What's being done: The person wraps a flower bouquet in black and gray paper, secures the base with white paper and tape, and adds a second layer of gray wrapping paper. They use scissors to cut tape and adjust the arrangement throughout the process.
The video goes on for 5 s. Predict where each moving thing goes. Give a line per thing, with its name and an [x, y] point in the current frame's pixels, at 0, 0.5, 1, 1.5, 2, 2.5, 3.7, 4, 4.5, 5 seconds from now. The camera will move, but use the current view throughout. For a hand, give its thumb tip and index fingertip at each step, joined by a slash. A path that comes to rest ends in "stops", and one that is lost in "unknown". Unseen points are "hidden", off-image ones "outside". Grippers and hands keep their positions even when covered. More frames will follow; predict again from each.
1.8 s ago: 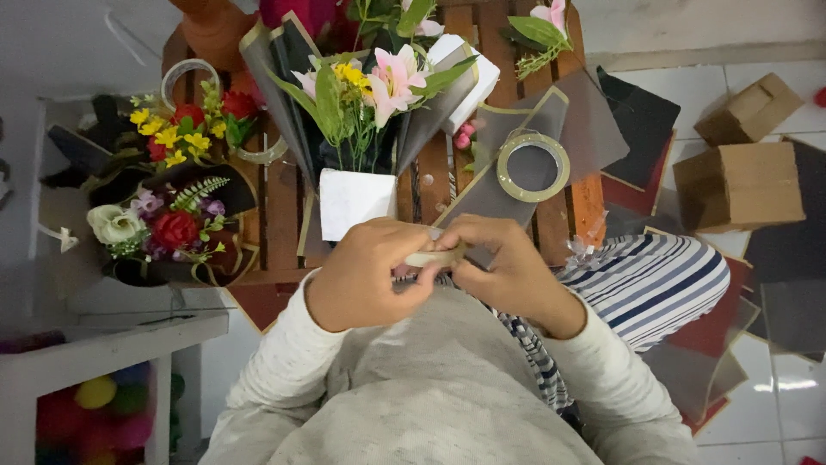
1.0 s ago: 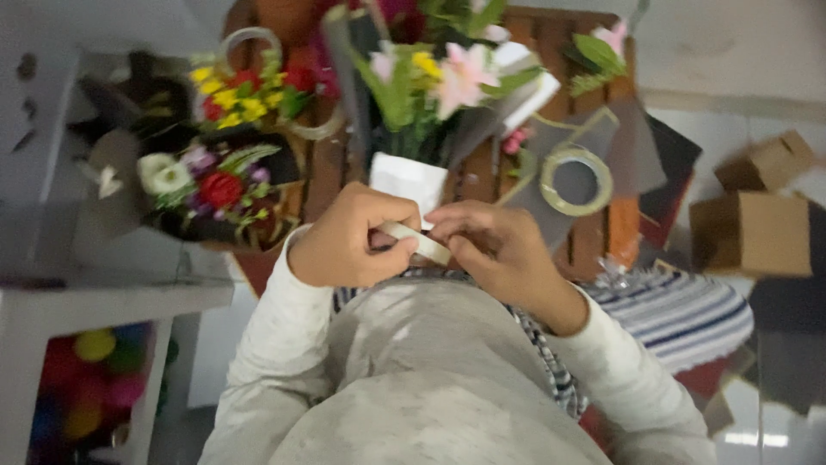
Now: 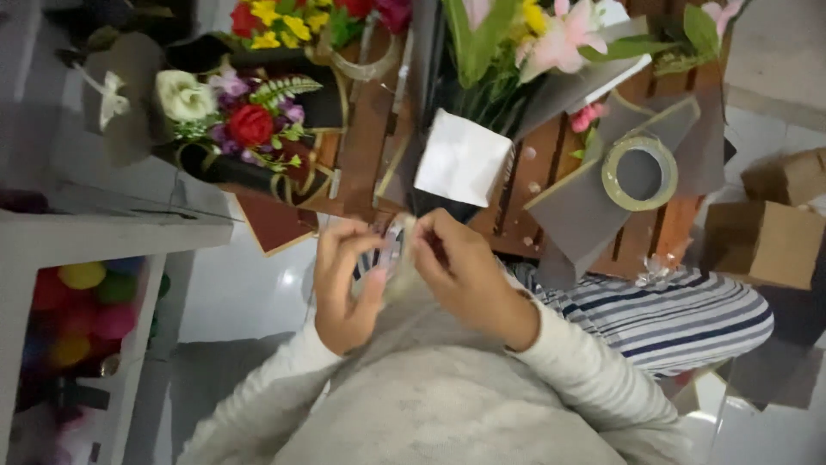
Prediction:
thin roll of clear tape: [395, 252] [356, 267] [350, 261] [339, 251] [346, 258] [345, 259] [347, 256] [349, 256] stops
pink lily bouquet with white base: [497, 84] [497, 84] [497, 84] [497, 84] [497, 84] [494, 85] [596, 44] [531, 74] [531, 82] [531, 82]
left hand: [384, 269]/[389, 241] [357, 279]/[361, 260] [349, 243]/[345, 229] [340, 249]/[352, 227] [341, 241]/[347, 224] [347, 236]/[349, 225] [343, 244]/[354, 227] stops
right hand: [413, 249]/[411, 250] [359, 243]/[367, 242] [344, 208]/[355, 205] [357, 197]/[362, 203] [497, 173]/[571, 138] [468, 159]/[537, 129] [604, 110]/[595, 85] [510, 139]/[549, 120] [450, 179]/[473, 144] [410, 179]/[411, 178]

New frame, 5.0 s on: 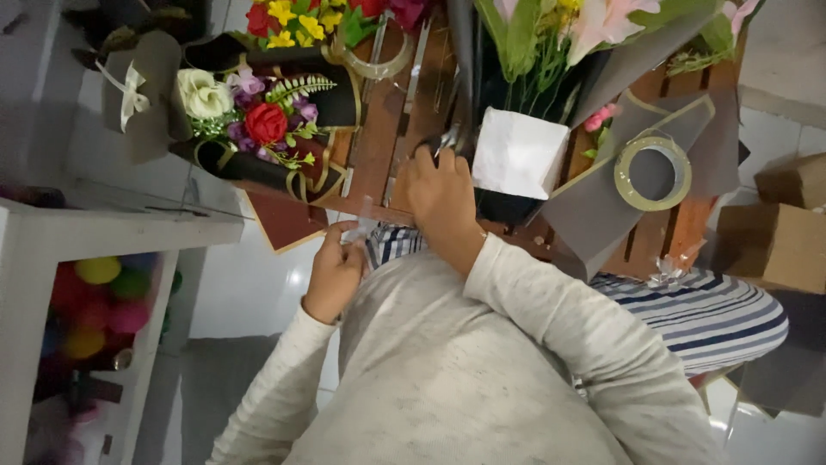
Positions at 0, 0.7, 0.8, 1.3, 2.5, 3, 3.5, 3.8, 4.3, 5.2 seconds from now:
thin roll of clear tape: [363, 252] [371, 257] [371, 256] [372, 260] [338, 252] [379, 172] [385, 178] stops
black-handled scissors: [443, 145] [402, 185] [396, 204] [402, 252] [422, 208] [471, 188] [449, 223] [434, 229] [430, 107] [450, 125]
small wrapped rose bouquet with ribbon: [232, 114] [232, 114] [232, 114] [232, 114] [232, 114] [232, 114] [232, 114] [232, 114] [232, 114] [166, 142]
left hand: [354, 243]/[358, 228] [362, 248]/[366, 243] [362, 248]/[367, 243] [362, 251]/[368, 247] [330, 242]/[344, 228] [408, 175]/[419, 163] [427, 168]/[426, 167] [337, 154]/[344, 151] [230, 212]/[165, 227] [245, 147]/[214, 190]
right hand: [419, 177]/[419, 176] [412, 209]/[415, 185] [408, 224]/[404, 194] [407, 261]/[408, 252] [435, 225]/[417, 198] [487, 220]/[485, 180] [461, 244]/[458, 215] [440, 245]/[437, 215] [430, 138]/[439, 112] [435, 148]/[439, 101]

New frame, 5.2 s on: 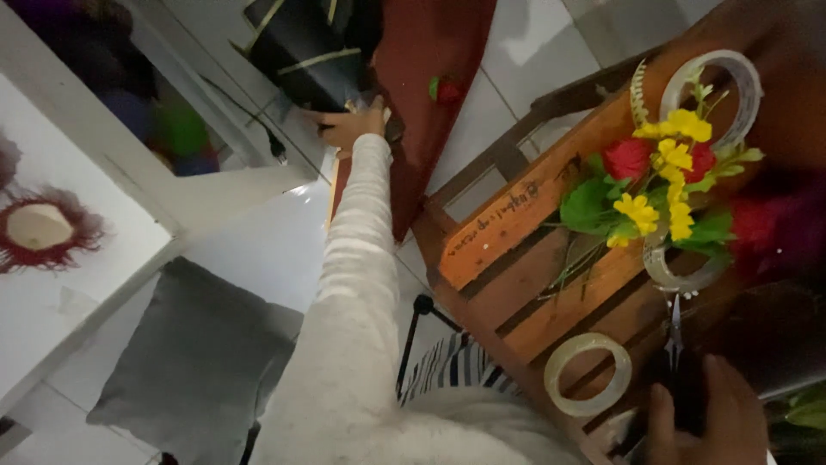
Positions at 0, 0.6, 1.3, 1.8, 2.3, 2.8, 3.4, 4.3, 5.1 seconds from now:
pink lily bouquet with white base: [811, 411] [811, 411] [811, 411] [811, 411] [811, 411] [811, 411] outside outside outside
small wrapped rose bouquet with ribbon: [320, 58] [490, 230] [622, 425] outside [658, 388] stops
left hand: [382, 101]/[317, 122] [398, 96]/[213, 69] [371, 211]/[385, 163] [578, 449]/[573, 275] [518, 307]/[587, 150] outside outside outside outside
right hand: [660, 386]/[712, 359] [672, 446]/[710, 416] outside/[662, 405] [580, 455]/[633, 374] [562, 455]/[567, 367] outside outside outside outside

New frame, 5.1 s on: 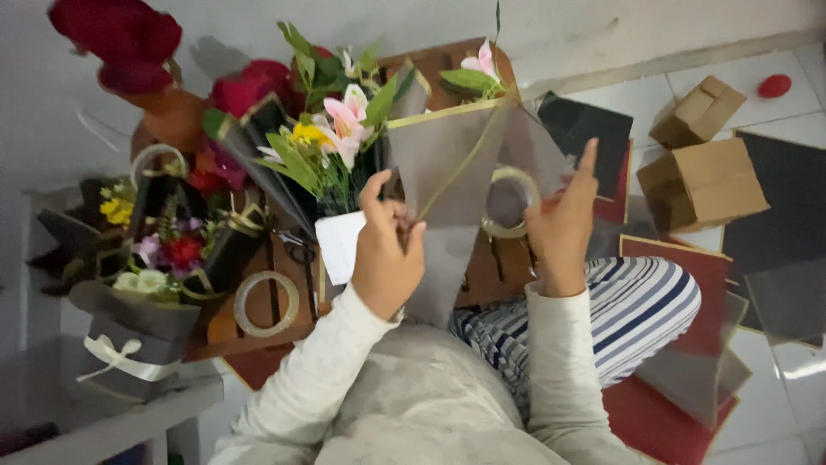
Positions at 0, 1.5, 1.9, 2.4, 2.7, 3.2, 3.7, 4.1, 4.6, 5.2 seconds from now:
pink lily bouquet with white base: [329, 174] [342, 184] [352, 182] [353, 177] [340, 189] [340, 189] [346, 184] [348, 182] [293, 185] [137, 201]
folded gray gold-edged wrapping sheet: [452, 194] [507, 182] [510, 185] [507, 185] [465, 207] [497, 188] [482, 192] [491, 186] [530, 159] [454, 164]
left hand: [419, 226]/[388, 174] [348, 233]/[288, 216] [357, 235]/[310, 214] [365, 240]/[296, 211] [378, 258]/[344, 208] [332, 247]/[296, 229] [365, 245]/[311, 217] [358, 240]/[337, 217] [296, 259]/[319, 230] [289, 252]/[310, 205]
right hand: [533, 200]/[599, 144] [497, 197]/[575, 171] [496, 199]/[577, 175] [498, 205]/[581, 174] [465, 227]/[556, 155] [492, 201]/[599, 165] [479, 201]/[574, 167] [483, 198]/[587, 167] [514, 190]/[641, 184] [445, 189]/[540, 159]

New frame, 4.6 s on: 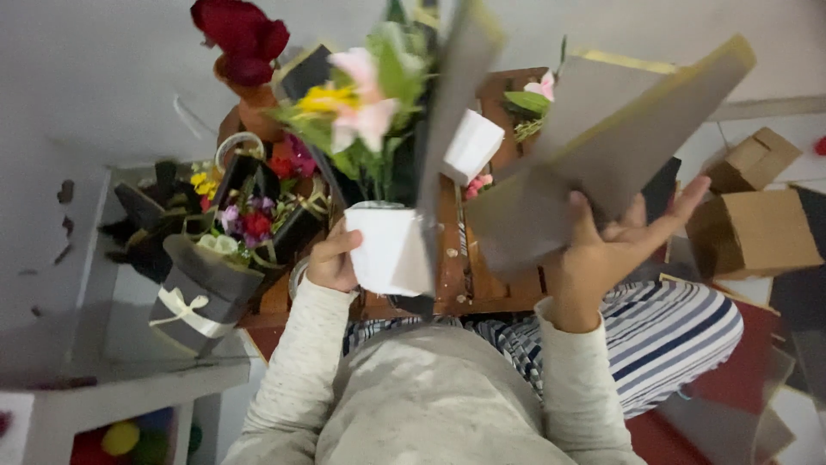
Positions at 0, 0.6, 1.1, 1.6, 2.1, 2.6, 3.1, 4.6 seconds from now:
pink lily bouquet with white base: [381, 161] [259, 155] [414, 150] [449, 161] [463, 159] [474, 155] [475, 158] [463, 150]
folded gray gold-edged wrapping sheet: [594, 161] [515, 167] [554, 160] [560, 173] [581, 168] [589, 161] [591, 156] [570, 176]
left hand: [363, 234]/[384, 213] [357, 228]/[380, 190] [394, 240]/[400, 210] [436, 246]/[417, 194] [438, 256]/[401, 183] [459, 261]/[414, 184] [447, 262]/[442, 206] [467, 250]/[418, 178]
right hand: [576, 189]/[702, 189] [505, 188]/[599, 168] [491, 198]/[545, 177] [465, 232]/[547, 183] [482, 218]/[576, 174] [499, 225]/[595, 191] [500, 222]/[607, 185] [502, 217]/[588, 190]

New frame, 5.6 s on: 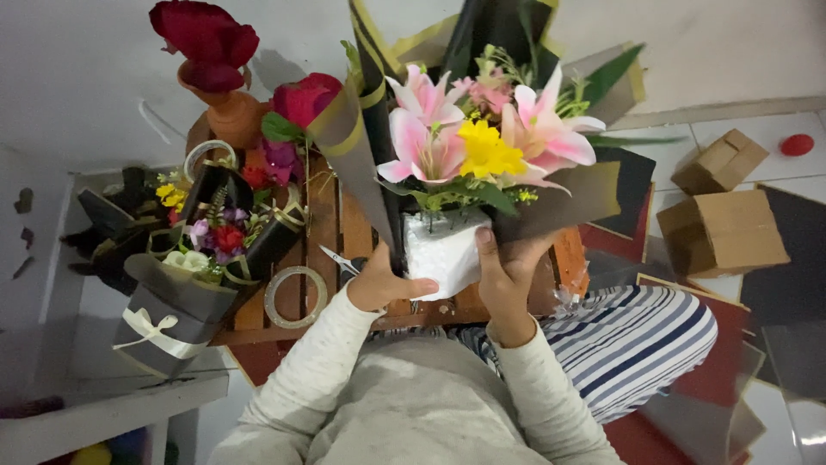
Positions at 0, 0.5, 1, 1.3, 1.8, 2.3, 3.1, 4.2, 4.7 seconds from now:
pink lily bouquet with white base: [458, 174] [428, 161] [394, 167] [376, 150] [349, 143] [364, 146] [365, 151] [423, 184] [428, 198]
folded gray gold-edged wrapping sheet: [555, 200] [544, 169] [533, 170] [504, 164] [450, 171] [461, 178] [461, 184] [512, 175] [506, 184]
left hand: [439, 289]/[419, 214] [422, 260]/[417, 215] [379, 256]/[409, 230] [356, 237]/[398, 202] [351, 212]/[384, 183] [369, 225]/[390, 181] [368, 231]/[391, 182] [399, 271]/[391, 223] [404, 272]/[396, 228]
right hand: [488, 227]/[568, 194] [511, 221]/[586, 186] [549, 278]/[567, 204] [504, 289]/[494, 247] [503, 246]/[525, 147] [497, 254]/[518, 170] [463, 255]/[480, 234] [493, 226]/[488, 236] [497, 221]/[488, 233]

